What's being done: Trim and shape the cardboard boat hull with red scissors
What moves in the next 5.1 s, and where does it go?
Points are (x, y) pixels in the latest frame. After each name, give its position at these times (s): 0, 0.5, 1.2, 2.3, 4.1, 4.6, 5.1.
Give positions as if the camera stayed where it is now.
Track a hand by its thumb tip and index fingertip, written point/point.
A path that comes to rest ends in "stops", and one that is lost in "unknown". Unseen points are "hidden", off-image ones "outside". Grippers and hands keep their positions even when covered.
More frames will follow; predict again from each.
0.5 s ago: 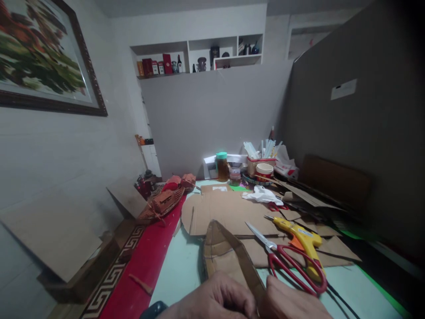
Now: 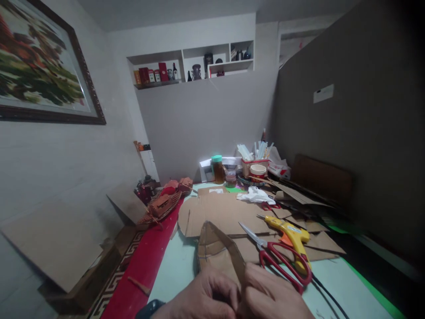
cardboard boat hull: (221, 261) (235, 263) stops
red-handled scissors: (272, 253) (271, 252) (264, 243) (263, 243) (271, 242) (269, 241) (266, 240)
small cardboard strip: (174, 230) (174, 230) (176, 228) (175, 242) hidden hidden hidden
left hand: outside (182, 293)/(184, 308) (174, 236)/(170, 237) (167, 240)/(162, 246) unknown
right hand: (236, 293)/(258, 318) (287, 239)/(297, 260) (270, 239)/(265, 249) (263, 246)/(260, 259) (268, 239)/(266, 253) (266, 232)/(262, 238) (258, 239)/(255, 243)

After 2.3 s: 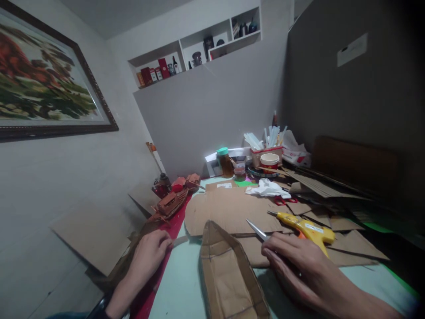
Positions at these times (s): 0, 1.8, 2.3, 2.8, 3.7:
cardboard boat hull: (229, 276) (229, 276) (229, 276) (229, 276) (252, 294)
right hand: (269, 252)/(267, 266) (273, 245)/(274, 260) (273, 236)/(268, 242) (265, 242)/(262, 246) (258, 265)/(260, 267)

